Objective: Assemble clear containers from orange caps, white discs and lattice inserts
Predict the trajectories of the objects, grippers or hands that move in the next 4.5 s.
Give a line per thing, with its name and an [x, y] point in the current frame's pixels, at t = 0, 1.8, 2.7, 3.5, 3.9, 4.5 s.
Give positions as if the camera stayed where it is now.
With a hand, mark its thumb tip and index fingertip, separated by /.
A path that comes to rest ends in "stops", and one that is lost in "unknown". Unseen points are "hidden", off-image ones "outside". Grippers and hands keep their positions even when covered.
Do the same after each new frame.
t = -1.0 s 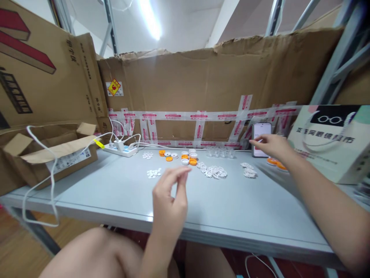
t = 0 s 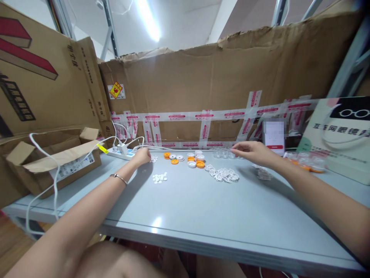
orange cap: [167, 154] [167, 154] [181, 175] [181, 175] [194, 189] [193, 189]
left hand: [154, 156]/[153, 153] [170, 152]/[170, 150] [164, 168]/[165, 163] [182, 176]/[183, 169] [143, 169]/[142, 169] [144, 172]/[143, 172]
right hand: [229, 151]/[232, 154] [203, 171]/[202, 173] [196, 174]/[197, 176] [198, 178]/[199, 178] [194, 199]/[192, 186] [191, 198]/[190, 187]

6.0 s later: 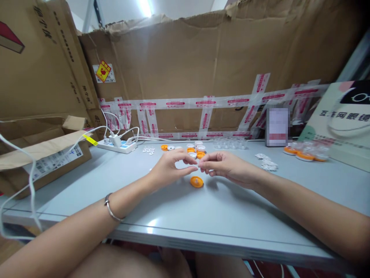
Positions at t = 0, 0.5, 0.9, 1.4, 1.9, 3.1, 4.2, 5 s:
small white gear: [198, 164] [201, 162] [202, 165] [201, 172] [199, 179] [196, 179] hidden hidden
left hand: [196, 168]/[197, 166] [196, 176]/[196, 177] [198, 180]/[199, 181] [198, 181]/[200, 180] [197, 180]/[199, 181] [199, 188]/[194, 180] [189, 178]/[192, 176] [189, 181]/[194, 182]
right hand: [197, 167]/[199, 170] [200, 163]/[202, 166] [201, 167]/[203, 169] [202, 174]/[202, 176] [199, 185]/[199, 180] [197, 181]/[201, 181] [196, 179]/[193, 177] [196, 180]/[194, 181]

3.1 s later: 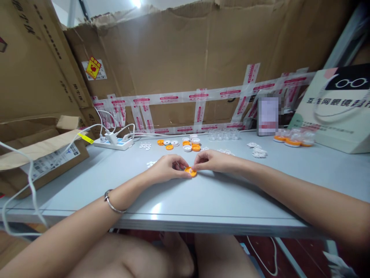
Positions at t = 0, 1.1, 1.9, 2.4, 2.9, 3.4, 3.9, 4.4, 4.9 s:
orange cap: [191, 172] [187, 167] [188, 168] [185, 165] [185, 166] [185, 166] [185, 167] stops
small white disc: hidden hidden hidden hidden [160, 160] [165, 160] [181, 166] stops
left hand: [193, 177]/[189, 170] [184, 169]/[187, 167] [184, 171]/[189, 172] [176, 158]/[181, 158] [160, 161]/[162, 161] [166, 161]/[168, 164] [181, 164]/[182, 166] [181, 166]/[182, 167] [181, 169]/[181, 170]
right hand: [191, 171]/[195, 171] [190, 169]/[188, 168] [190, 170]/[189, 172] [188, 169]/[191, 173] [187, 169]/[191, 172] [187, 169]/[188, 166] [186, 170]/[187, 165] [185, 171]/[186, 166] [184, 173]/[184, 167]

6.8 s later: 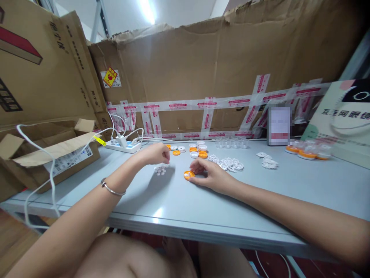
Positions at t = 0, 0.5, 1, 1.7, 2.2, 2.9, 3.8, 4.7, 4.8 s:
small white disc: hidden hidden [171, 169] [192, 162] [193, 166] [191, 175] [191, 177] hidden hidden
left hand: [169, 164]/[170, 164] [166, 168]/[167, 168] [170, 171]/[171, 171] [187, 165]/[189, 167] [190, 172]/[188, 165] [191, 183]/[190, 176] stops
right hand: [189, 179]/[192, 172] [190, 171]/[192, 166] [196, 160]/[195, 159] [194, 166]/[192, 163] [197, 169]/[192, 169] [194, 175]/[191, 179] [194, 179]/[191, 178] [192, 182]/[190, 174] [191, 183]/[189, 169]

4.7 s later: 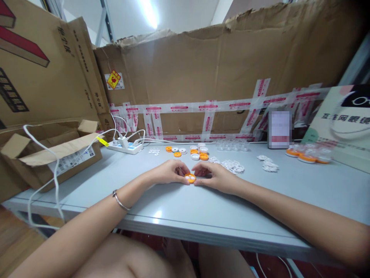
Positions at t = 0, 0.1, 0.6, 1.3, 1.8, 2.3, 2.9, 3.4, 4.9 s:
orange cap: [190, 178] [191, 178] [193, 172] [201, 156] [209, 150] [193, 166] [192, 169] [194, 170] [197, 168]
round white housing: [195, 157] [195, 157] [195, 157] [195, 157] [195, 156] [181, 156] [187, 164] [192, 165] [193, 166]
left hand: [192, 184]/[191, 177] [192, 184]/[192, 177] [194, 178]/[193, 172] [191, 161]/[192, 158] [196, 160]/[194, 160] [179, 157]/[182, 146] [184, 165]/[188, 161] [189, 169]/[192, 158] [194, 171]/[196, 162]
right hand: [193, 183]/[192, 175] [192, 184]/[190, 170] [191, 176]/[194, 163] [200, 159]/[200, 153] [206, 152]/[205, 146] [193, 171]/[189, 161] [192, 174]/[187, 164] [192, 175]/[186, 166] [194, 173]/[194, 148]

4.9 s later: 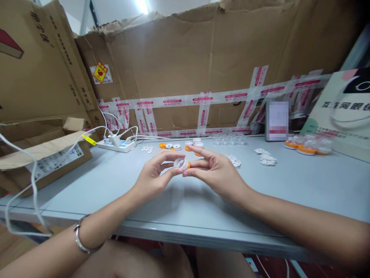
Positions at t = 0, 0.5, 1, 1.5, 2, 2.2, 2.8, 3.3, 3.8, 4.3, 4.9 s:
orange cap: [188, 165] [183, 168] hidden hidden hidden hidden hidden [186, 175] stops
round white housing: [180, 164] [180, 166] [179, 172] [180, 174] [177, 173] [181, 171] [183, 170] stops
white lattice insert: hidden hidden hidden hidden [259, 150] [257, 150] [257, 149] [222, 137] [204, 139] [199, 143] [204, 153]
left hand: [183, 169]/[185, 159] [183, 173]/[186, 161] [182, 180]/[185, 168] [184, 180]/[186, 169] [179, 180]/[185, 165] [183, 178]/[188, 163] [187, 176]/[190, 160] [202, 158]/[204, 146] [205, 143]/[202, 140] [201, 147]/[200, 144] [205, 158]/[205, 155]
right hand: [183, 172]/[185, 144] [183, 173]/[183, 155] [180, 175]/[182, 163] [181, 173]/[182, 166] [256, 140]/[257, 140] [258, 144]/[258, 144] [250, 143]/[249, 143] [220, 134]/[220, 136] [217, 140]/[216, 141] [222, 149]/[223, 150] [239, 153]/[230, 155]

